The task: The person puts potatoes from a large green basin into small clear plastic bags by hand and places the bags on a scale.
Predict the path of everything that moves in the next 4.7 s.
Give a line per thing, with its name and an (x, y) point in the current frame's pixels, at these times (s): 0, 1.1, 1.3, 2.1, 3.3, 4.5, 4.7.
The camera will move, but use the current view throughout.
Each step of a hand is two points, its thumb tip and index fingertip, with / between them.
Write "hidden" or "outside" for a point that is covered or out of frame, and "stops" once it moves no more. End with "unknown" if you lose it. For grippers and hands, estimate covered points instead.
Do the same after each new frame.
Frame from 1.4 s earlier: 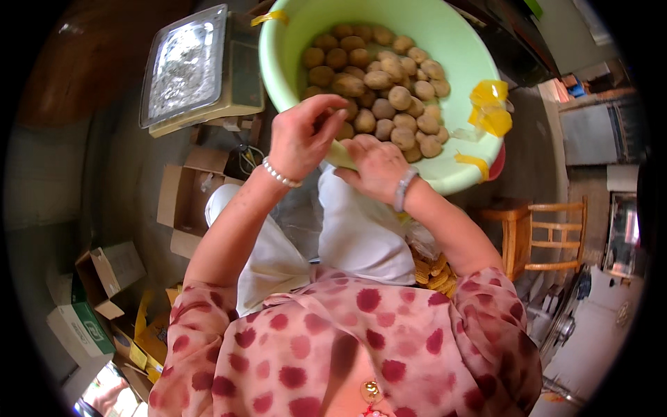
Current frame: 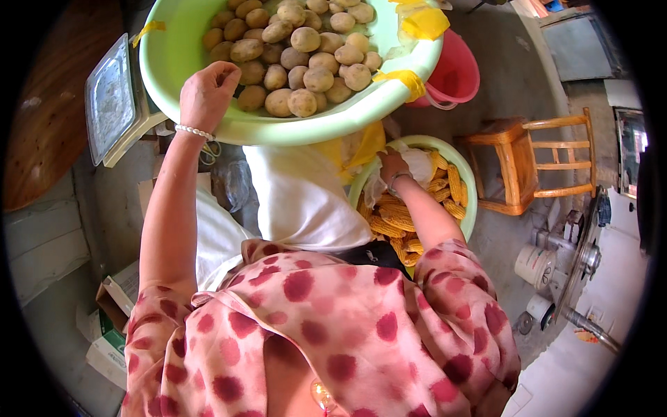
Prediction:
clear plastic bag with handles: (384, 179) (369, 181) (369, 181) (380, 169) (246, 169) (225, 178) (232, 161)
left hand: (236, 72)/(233, 71) (236, 75)/(234, 74) (237, 74)/(234, 72) (243, 72)/(241, 67) (186, 121)/(202, 125) (177, 161)/(181, 149) (207, 162)/(187, 136)
right hand: (385, 167)/(380, 154) (353, 155)/(357, 149) (350, 151)/(355, 145) (408, 145)/(400, 141) (291, 155)/(280, 125) (234, 144)/(235, 140) (237, 115)/(236, 112)

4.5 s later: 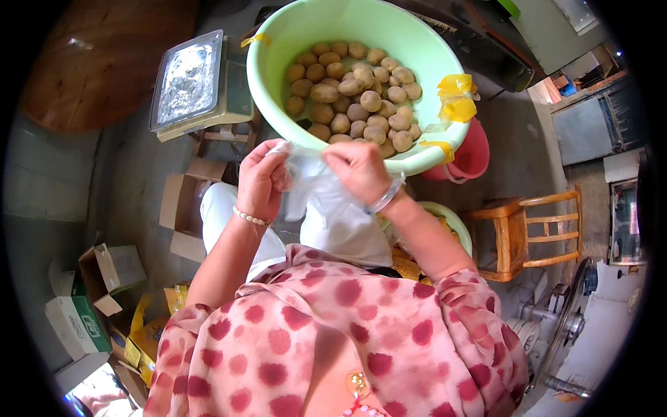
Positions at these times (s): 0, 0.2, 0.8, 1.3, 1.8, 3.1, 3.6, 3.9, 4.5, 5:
clear plastic bag with handles: (313, 179) (325, 168) (344, 135) (349, 106) (351, 115) (344, 105) (347, 106) (342, 113) (345, 111) (347, 109)
brown potato: hidden hidden hidden hidden (397, 92) hidden (327, 116) stops
left hand: (280, 152)/(286, 144) (304, 162)/(289, 138) (295, 120)/(301, 120) (320, 106)/(313, 97) (324, 102)/(315, 104) (325, 100)/(313, 105) (322, 89)/(315, 100) stops
right hand: (327, 157)/(328, 155) (342, 137)/(341, 135) (326, 137)/(326, 115) (357, 121)/(341, 106) (396, 87)/(392, 84) (318, 128)/(322, 121) (392, 91)/(392, 91) (410, 135)/(411, 127) (396, 133)/(398, 127) (391, 141)/(396, 133)

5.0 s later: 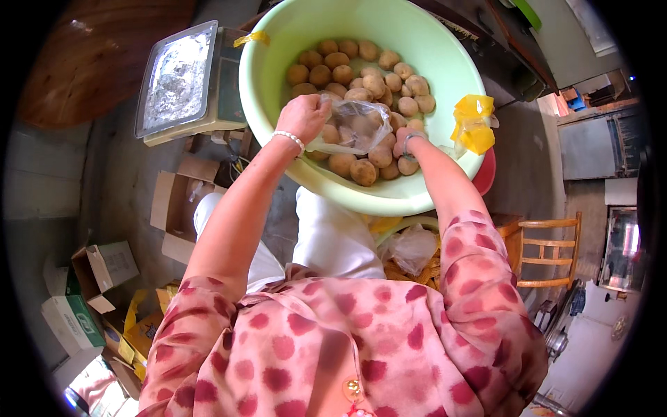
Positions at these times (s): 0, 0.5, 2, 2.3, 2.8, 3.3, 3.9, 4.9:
clear plastic bag with handles: (352, 126) (355, 121) (345, 120) (342, 112) (339, 116) (340, 125) (342, 80) (182, 58)
brown potato: (328, 134) (330, 134) (327, 132) (333, 126) (329, 129) (330, 120) (332, 105) (178, 74)
brown potato: hidden (415, 130) (354, 125) (355, 125) (350, 118) (348, 123) (357, 96) (194, 56)
left hand: (329, 99)/(321, 110) (330, 99)/(323, 107) (325, 101)/(320, 103) (317, 90)/(311, 90) (322, 99)/(315, 95) (352, 89)/(349, 82) (343, 10)/outside (156, 36)/(162, 30)
right hand: (396, 156)/(402, 146) (408, 125)/(414, 127) (376, 94)/(373, 97) (374, 89)/(371, 79) (363, 102)/(353, 89) (364, 103)/(353, 88) (404, 83)/(402, 75) (385, 92)/(383, 85)

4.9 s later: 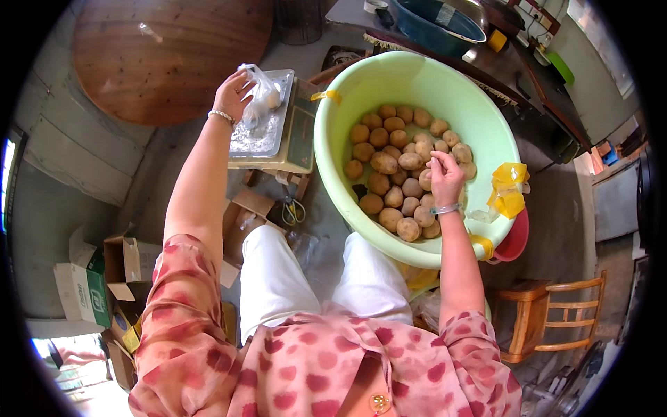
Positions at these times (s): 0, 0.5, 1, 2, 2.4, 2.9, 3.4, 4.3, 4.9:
left hand: (243, 74)/(247, 69) (246, 148)/(248, 144) (239, 310)/(241, 317) (236, 316)/(241, 324) (240, 320)/(242, 327) (243, 321)/(243, 330) (245, 322)/(244, 331) (248, 187)/(251, 188) (257, 150)/(260, 151)
right hand: (434, 159)/(432, 153) (427, 161)/(426, 155) (421, 173)/(413, 169) (416, 170)/(409, 167) (417, 175)/(411, 173) (417, 185)/(411, 184) (412, 177)/(407, 175) (330, 194)/(325, 153) (330, 196)/(323, 153)

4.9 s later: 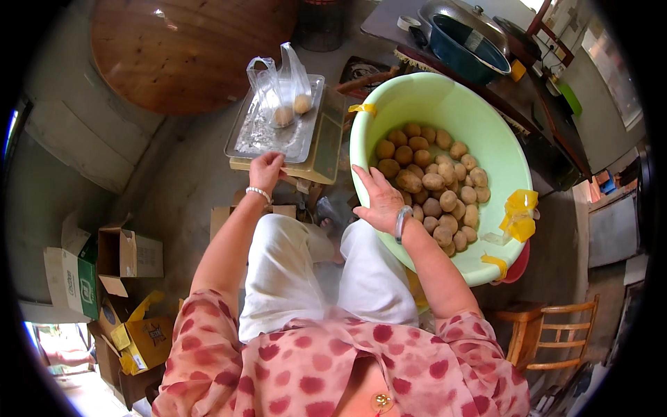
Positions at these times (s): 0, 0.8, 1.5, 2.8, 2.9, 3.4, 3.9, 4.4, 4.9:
clear plastic bag with handles: (281, 92) (288, 93) (295, 92) (351, 94) (378, 107) (413, 204) (414, 201) (415, 198) (412, 204)
brown potato: (281, 117) (281, 117) (283, 115) (344, 125) (370, 141) (402, 206) (404, 208) stops
brown potato: (302, 104) (302, 104) (302, 102) (367, 119) (394, 138) (416, 217) (411, 211) (422, 215) (414, 214)
left hand: (282, 154)/(284, 156) (283, 65)/(269, 65) (300, 51)/(288, 54) (371, 35)/(369, 32) (401, 48)/(397, 44) (430, 174)/(424, 170) (435, 176)/(432, 172) (406, 168)/(407, 157) (437, 179)/(440, 173)
right hand: (360, 210)/(358, 167) (362, 212)/(356, 173) (360, 214)/(355, 174) (367, 210)/(362, 182) (392, 204)/(388, 190) (422, 205)/(428, 175) (420, 192)/(418, 186) (437, 172)/(429, 175) (419, 191)/(414, 196)

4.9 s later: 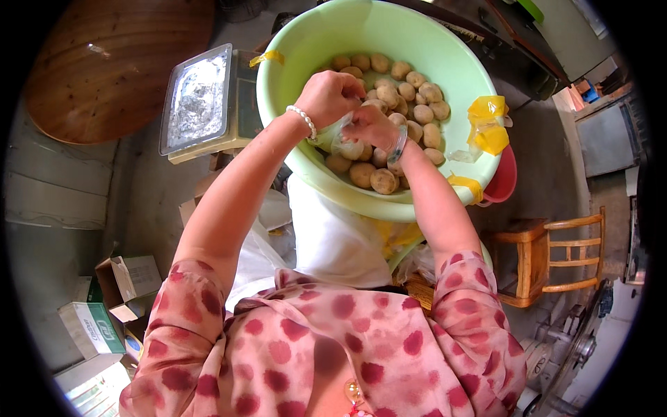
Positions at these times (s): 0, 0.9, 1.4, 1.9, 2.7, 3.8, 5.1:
clear plastic bag with handles: (344, 139) (347, 146) (349, 146) (348, 145) (343, 139) (343, 141) (342, 124)
brown potato: (352, 148) (355, 156) (355, 154) (357, 157) (350, 148) (355, 152) (344, 136)
left hand: (358, 103)/(360, 95) (354, 133)/(362, 114) (349, 125)/(356, 120) (330, 117)/(328, 116) (340, 105)/(342, 101) (347, 119)/(349, 116) (344, 105)/(341, 104)
right hand: (345, 122)/(343, 129) (358, 114)/(353, 121) (354, 115)/(350, 112) (360, 117)/(363, 118) (347, 121)/(343, 122) (352, 108)/(344, 109) (359, 112)/(349, 98)

